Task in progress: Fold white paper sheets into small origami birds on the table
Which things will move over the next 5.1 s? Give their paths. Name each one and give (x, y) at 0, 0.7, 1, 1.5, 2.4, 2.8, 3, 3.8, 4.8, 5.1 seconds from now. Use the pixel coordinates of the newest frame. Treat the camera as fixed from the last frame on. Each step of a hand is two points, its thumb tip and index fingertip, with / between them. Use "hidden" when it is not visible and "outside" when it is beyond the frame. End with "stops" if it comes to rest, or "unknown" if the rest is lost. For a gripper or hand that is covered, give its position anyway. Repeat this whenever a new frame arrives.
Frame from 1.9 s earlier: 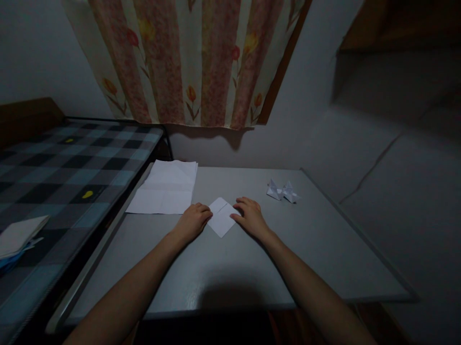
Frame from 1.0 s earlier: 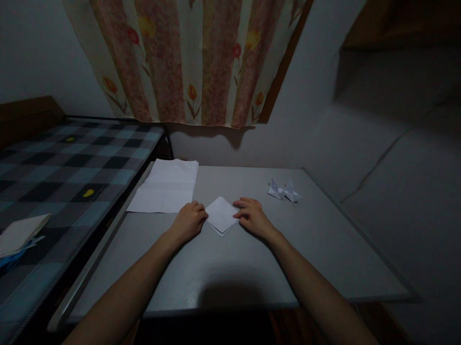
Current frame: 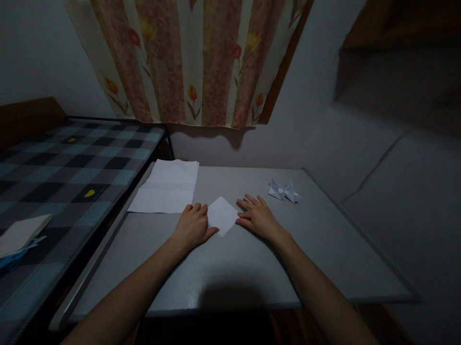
left hand: (219, 230)/(208, 221) (218, 228)/(208, 211) (218, 227)/(209, 209) (217, 221)/(210, 201) (206, 207)/(209, 205) (209, 219)/(211, 221) (214, 224)/(212, 223) (213, 212)/(207, 215) (211, 222)/(223, 219) (212, 222)/(221, 219)
right hand: (237, 222)/(235, 219) (236, 219)/(235, 210) (236, 218)/(235, 213) (235, 211)/(234, 210) (242, 207)/(241, 195) (240, 218)/(232, 218) (237, 219)/(232, 218) (232, 210)/(230, 203) (238, 216)/(229, 208) (236, 219)/(232, 212)

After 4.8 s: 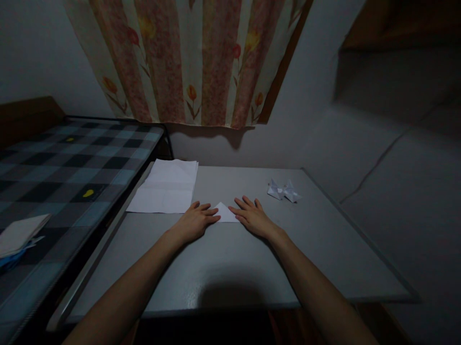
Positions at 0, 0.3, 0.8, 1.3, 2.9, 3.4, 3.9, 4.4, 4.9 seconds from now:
white folded origami paper: (223, 214) (223, 213) (225, 211) (224, 215) (221, 212) (219, 221) (220, 220) (221, 221) (217, 221)
left hand: (209, 222)/(222, 219) (210, 222)/(219, 219) (219, 226)/(223, 208) (225, 231)/(226, 204) (212, 219)/(220, 204) (217, 222)/(220, 213) (217, 214)/(215, 216) (218, 214)/(215, 217) (214, 209)/(213, 213)
right hand: (237, 216)/(228, 208) (235, 219)/(230, 212) (230, 216)/(226, 207) (228, 222)/(226, 206) (231, 213)/(224, 208) (225, 219)/(226, 209) (226, 215)/(228, 214) (220, 226)/(223, 224) (221, 225)/(223, 227)

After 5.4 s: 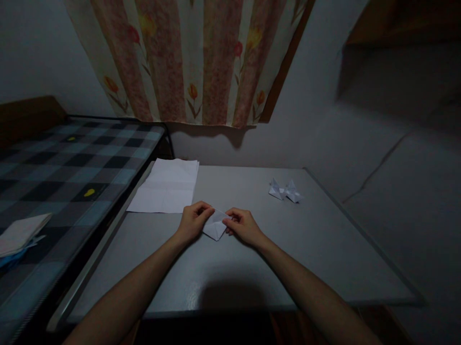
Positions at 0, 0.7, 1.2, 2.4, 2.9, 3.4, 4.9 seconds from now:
white folded origami paper: (216, 226) (221, 211) (219, 210) (220, 214) (220, 212) (220, 215) (221, 216)
left hand: (213, 209)/(212, 212) (211, 223)/(220, 204) (213, 217)/(217, 205) (214, 211)/(214, 203) (213, 214)/(215, 216) (220, 226)/(217, 225) (216, 221)/(211, 223)
right hand: (222, 220)/(223, 220) (234, 208)/(230, 207) (229, 219)/(226, 209) (228, 214)/(225, 205) (231, 214)/(227, 215) (226, 221)/(226, 221) (229, 220)/(233, 221)

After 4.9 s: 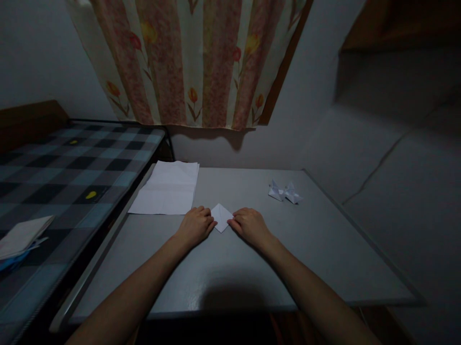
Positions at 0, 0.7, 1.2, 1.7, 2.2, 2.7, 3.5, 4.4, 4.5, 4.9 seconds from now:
left hand: (217, 223)/(212, 224) (217, 222)/(212, 226) (216, 223)/(212, 225) (212, 219)/(211, 215) (206, 218)/(209, 215) (210, 220)/(208, 220) (216, 223)/(215, 204) (217, 214)/(213, 212) (218, 215)/(216, 213) (226, 233)/(220, 216)
right hand: (229, 221)/(233, 223) (223, 227)/(215, 221) (237, 223)/(230, 221) (228, 221)/(227, 212) (231, 218)/(227, 216) (226, 223)/(226, 222) (223, 226)/(223, 220) (222, 225)/(223, 208) stops

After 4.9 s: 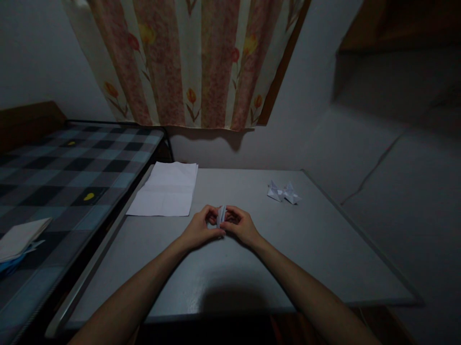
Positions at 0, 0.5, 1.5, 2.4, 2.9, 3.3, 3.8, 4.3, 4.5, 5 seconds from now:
left hand: (225, 234)/(219, 217) (214, 217)/(219, 209) (216, 230)/(218, 214) (219, 219)/(211, 222) (219, 219)/(215, 210) (219, 219)/(219, 222) (213, 226)/(218, 227) (217, 227)/(217, 217) (217, 226)/(215, 216) (214, 224)/(213, 223)
right hand: (220, 226)/(220, 210) (229, 215)/(222, 211) (225, 225)/(226, 213) (223, 221)/(225, 224) (223, 219)/(222, 205) (223, 220)/(220, 216) (223, 225)/(220, 226) (223, 225)/(219, 217) (223, 224)/(219, 213) (222, 222)/(224, 221)

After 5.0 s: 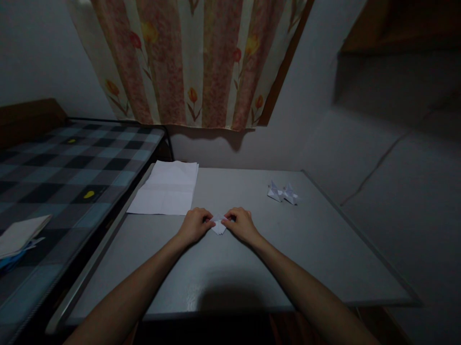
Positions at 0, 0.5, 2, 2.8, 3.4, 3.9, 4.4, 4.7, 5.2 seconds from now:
white folded origami paper: (218, 225) (218, 227) (218, 223) (220, 219) (221, 222) (219, 215) (222, 206) (222, 204) (243, 191)
left hand: (214, 223)/(213, 222) (214, 223)/(212, 225) (217, 226)/(212, 228) (215, 220)/(216, 219) (218, 223)/(220, 225) (207, 210)/(209, 212) (199, 205)/(200, 206) stops
right hand: (222, 221)/(224, 221) (219, 222)/(223, 223) (221, 225)/(222, 225) (222, 224)/(219, 217) (219, 227)/(222, 226) (229, 216)/(230, 219) (243, 208)/(241, 210) (245, 205)/(244, 206) (258, 197)/(258, 199)

